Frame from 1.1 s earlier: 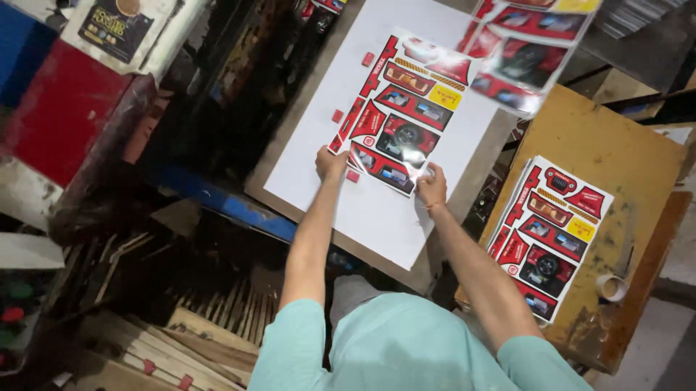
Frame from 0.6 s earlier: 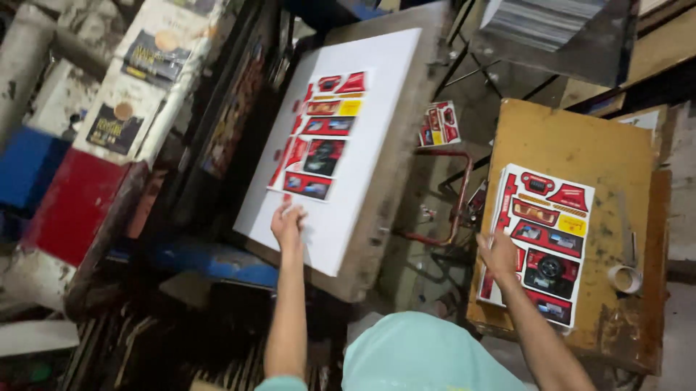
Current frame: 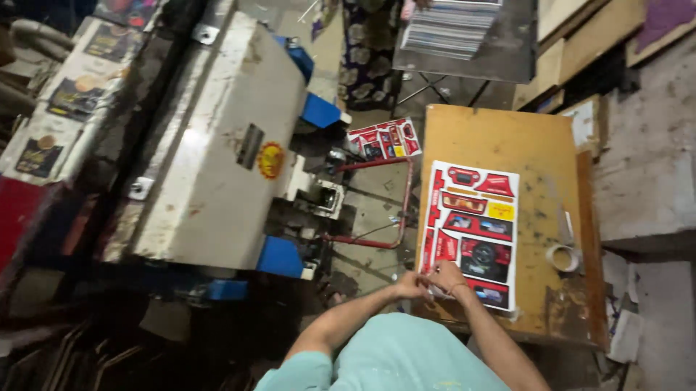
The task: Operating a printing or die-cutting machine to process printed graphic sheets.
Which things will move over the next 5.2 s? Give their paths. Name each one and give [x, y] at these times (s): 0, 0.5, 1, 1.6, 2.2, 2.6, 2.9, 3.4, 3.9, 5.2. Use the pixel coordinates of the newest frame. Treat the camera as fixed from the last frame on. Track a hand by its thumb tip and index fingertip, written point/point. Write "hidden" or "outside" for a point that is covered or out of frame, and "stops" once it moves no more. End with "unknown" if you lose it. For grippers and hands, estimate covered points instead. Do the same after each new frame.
red printed sticker sheet: [471, 235] [462, 210] [304, 131] [294, 148] hidden hidden hidden [219, 135] stops
red printed sticker sheet: hidden [484, 218] [484, 218] [484, 218] [477, 217] [464, 218] [461, 208] [323, 132] [313, 151] hidden
red printed sticker sheet: hidden hidden hidden hidden hidden hidden [485, 220] [485, 220] [485, 220] [454, 211]
left hand: [432, 299]/[433, 285] [451, 251]/[451, 241] [274, 204]/[272, 201] [262, 203]/[259, 205] [368, 237]/[365, 228] [446, 266]/[436, 260] [461, 247]/[455, 236] [277, 206]/[277, 200] [264, 193]/[259, 196] [447, 261]/[439, 249]
right hand: [430, 277]/[437, 276] [480, 269]/[475, 257] [356, 197]/[358, 180] [349, 187]/[348, 176] [426, 258]/[437, 262] [467, 265]/[472, 258] [486, 271]/[480, 261] [366, 205]/[366, 185] [340, 196]/[343, 183] [450, 249]/[451, 245]

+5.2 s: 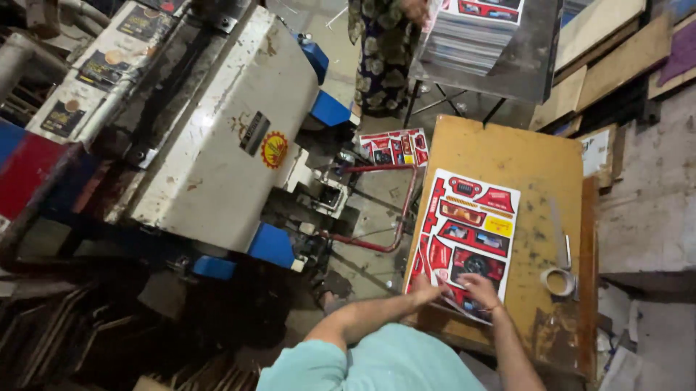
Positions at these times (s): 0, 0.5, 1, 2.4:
red printed sticker sheet: [465, 241] [388, 196] [318, 149] hidden
red printed sticker sheet: hidden [474, 228] [474, 228] [439, 229]
left hand: [452, 293]/[445, 279] [361, 216]/[358, 202] [270, 185]/[266, 183] [418, 270]/[415, 262]
right hand: [458, 280]/[459, 275] [426, 238]/[417, 226] [339, 186]/[344, 174] [440, 271]/[444, 268]

